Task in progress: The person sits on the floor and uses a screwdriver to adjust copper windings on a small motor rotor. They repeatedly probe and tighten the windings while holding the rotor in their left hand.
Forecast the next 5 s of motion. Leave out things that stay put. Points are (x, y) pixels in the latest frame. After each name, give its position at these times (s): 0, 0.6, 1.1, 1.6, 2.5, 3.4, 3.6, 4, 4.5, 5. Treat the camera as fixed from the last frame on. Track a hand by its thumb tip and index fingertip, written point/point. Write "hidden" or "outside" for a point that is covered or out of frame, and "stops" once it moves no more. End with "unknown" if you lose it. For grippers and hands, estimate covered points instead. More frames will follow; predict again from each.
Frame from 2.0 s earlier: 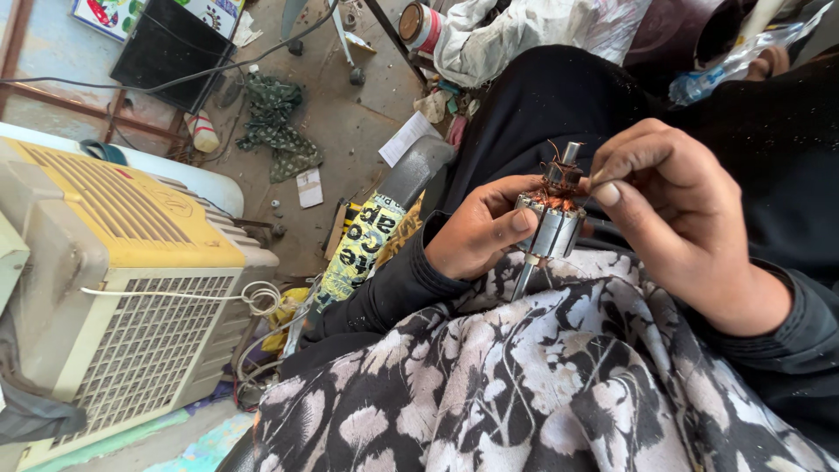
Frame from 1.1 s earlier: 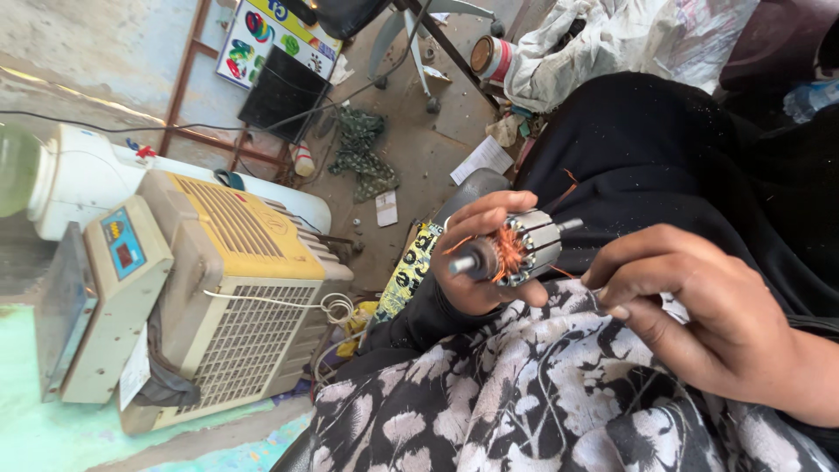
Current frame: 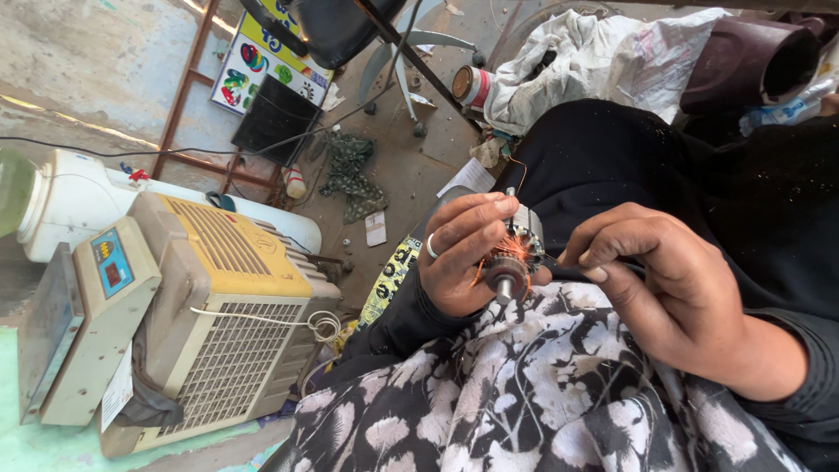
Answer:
small motor rotor with copper windings: (513, 249) (499, 219) (524, 201) (499, 172) (517, 214) (518, 231) (518, 239) (517, 244) (521, 239) (526, 238)
thin dark metal tool: (566, 269) (540, 247) hidden hidden hidden hidden hidden hidden hidden hidden
left hand: (553, 282)/(502, 225) (530, 262)/(502, 165) (506, 209)/(526, 156) (477, 192)/(497, 139) (535, 262)/(482, 156) (551, 267)/(512, 184) (549, 286)/(518, 191) (552, 281)/(519, 187) (552, 262)/(515, 181) (557, 270)/(525, 178)
right hand: (601, 262)/(597, 261) (574, 245)/(573, 238) (591, 190)/(620, 146) (554, 240)/(569, 204) (562, 223)/(555, 191) (561, 253)/(564, 224) (563, 253)/(562, 230) (568, 242)/(563, 222) (564, 230)/(562, 211) (566, 236)/(566, 220)

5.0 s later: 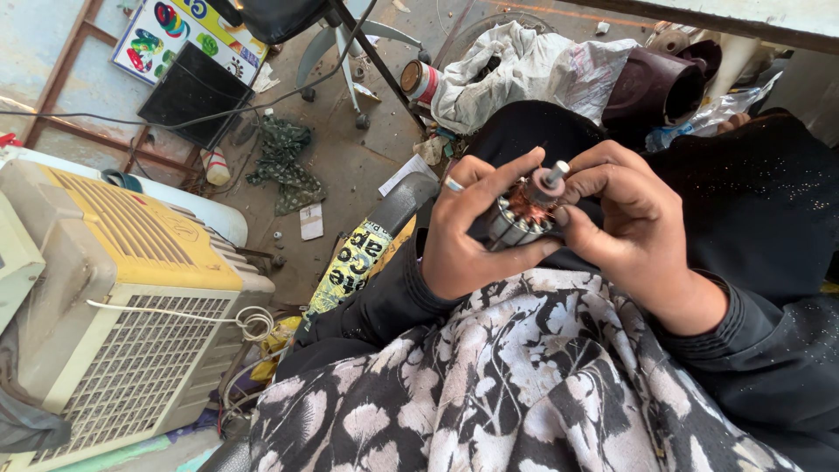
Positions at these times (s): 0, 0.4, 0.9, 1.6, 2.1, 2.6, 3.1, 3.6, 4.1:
small motor rotor with copper windings: (526, 214) (515, 208) (517, 209) (511, 212) (524, 209) (525, 211) (537, 212) (533, 194) (523, 200)
left hand: (549, 248)/(534, 153) (546, 242)/(528, 154) (545, 244)/(528, 147) (540, 233)/(522, 149) (546, 239)/(536, 149) (552, 244)/(539, 149) (558, 257)/(547, 155) (547, 230)/(535, 152) (548, 231)/(515, 152)
right hand: (560, 215)/(562, 200) (557, 211)/(553, 192) (561, 211)/(561, 193) (549, 216)/(552, 194) (548, 237)/(563, 219) (559, 226)/(556, 181) (563, 205)/(570, 189) (580, 183)/(591, 165) (559, 205)/(552, 173)

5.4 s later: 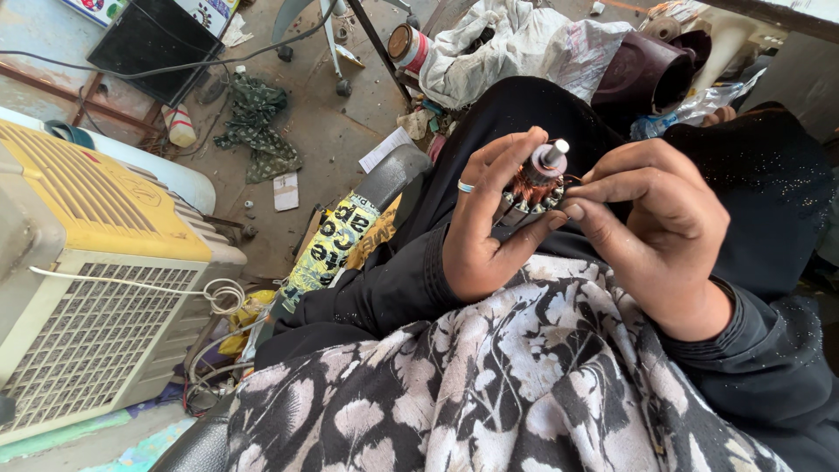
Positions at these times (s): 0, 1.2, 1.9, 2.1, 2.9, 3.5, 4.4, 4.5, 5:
small motor rotor with copper windings: (536, 187) (541, 187) (524, 190) (532, 193) (530, 188) (545, 200) (516, 200) stops
left hand: (556, 216)/(531, 134) (563, 223)/(538, 135) (556, 210)/(520, 127) (542, 206)/(540, 141) (519, 205)/(551, 144) (552, 245)/(483, 116) (509, 187)/(531, 151) (506, 186)/(528, 150) (498, 182)/(529, 154)
right hand: (571, 205)/(583, 191) (573, 208)/(580, 195) (565, 193)/(571, 175) (554, 194)/(567, 175) (553, 192)/(561, 178) (578, 182)/(587, 176) (579, 188)/(585, 154) (565, 199)/(569, 163) (559, 194)/(560, 178)

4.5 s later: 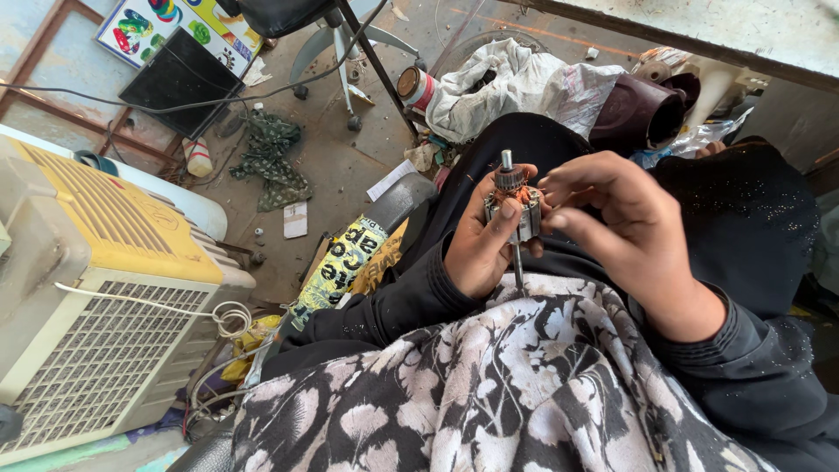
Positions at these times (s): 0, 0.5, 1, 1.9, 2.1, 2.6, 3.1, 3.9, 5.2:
small motor rotor with copper windings: (513, 214) (511, 217) (519, 224) (520, 222) (513, 219) (512, 217) (509, 214) (514, 212) (522, 234)
left hand: (506, 202)/(527, 171) (498, 198)/(527, 174) (506, 205)/(537, 182) (507, 203)/(539, 183) (496, 194)/(534, 182) (499, 196)/(531, 178) (497, 195)/(520, 173) (523, 221)/(529, 179) (510, 217)/(552, 185)
right hand: (560, 213)/(563, 180) (554, 209)/(555, 194) (550, 213)/(550, 207) (551, 209)/(553, 205) (548, 207)/(547, 197) (549, 205)/(555, 184) (549, 202)/(561, 193) (556, 209)/(557, 207) (547, 216)/(568, 207)

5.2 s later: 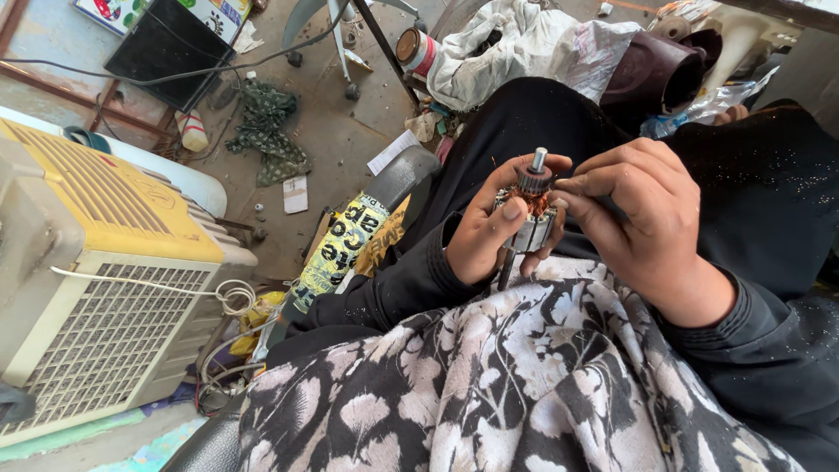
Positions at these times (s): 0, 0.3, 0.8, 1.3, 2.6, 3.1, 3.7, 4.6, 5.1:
small motor rotor with copper windings: (528, 216) (520, 213) (507, 218) (494, 200) (518, 238) (524, 213) (541, 206) (568, 210) (543, 185)
thin dark metal tool: (560, 193) (572, 211) (550, 226) (530, 236) (564, 228) (577, 214) hidden hidden hidden
left hand: (515, 198)/(562, 162) (522, 257)/(535, 161) (538, 277)/(513, 170) (502, 240)/(496, 151) (506, 231)/(554, 175) (557, 262)/(536, 152) (546, 234)/(564, 137) (563, 263)/(580, 167) (559, 242)/(538, 139)
right hand: (556, 196)/(579, 186) (565, 214)/(586, 200) (541, 236)/(549, 217) (539, 235)/(545, 229) (561, 248)/(538, 234) (579, 200)/(585, 194) (590, 218)/(599, 150) (636, 205)/(626, 170) (623, 213)/(649, 189)

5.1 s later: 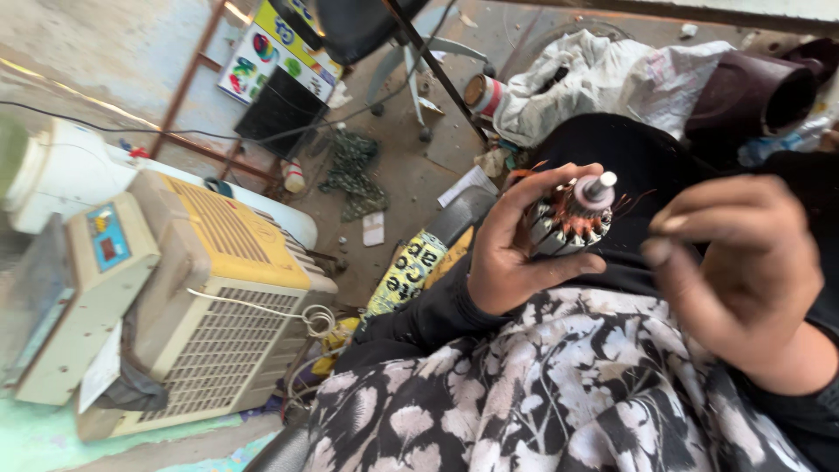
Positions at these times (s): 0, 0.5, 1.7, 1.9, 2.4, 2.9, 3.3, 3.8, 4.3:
small motor rotor with copper windings: (573, 216) (561, 216) (567, 229) (566, 235) (559, 235) (561, 231) (568, 230) (578, 213) (583, 200)
thin dark metal tool: hidden (593, 256) (643, 253) (640, 247) (610, 253) (598, 247) (606, 234) (608, 202) (614, 190)
left hand: (593, 270)/(565, 175) (594, 260)/(554, 173) (595, 275)/(579, 180) (592, 284)/(577, 186) (596, 273)/(567, 185) (593, 257)/(571, 182) (594, 249)/(582, 186) (595, 228)/(601, 170) (596, 212)/(604, 157)
right hand: (656, 243)/(679, 219) (589, 270)/(589, 227) (614, 268)/(585, 236) (618, 267)/(600, 239) (607, 257)/(607, 230) (603, 249)/(598, 228) (610, 242)/(604, 218) (612, 211)/(612, 203) (613, 199)/(612, 195)

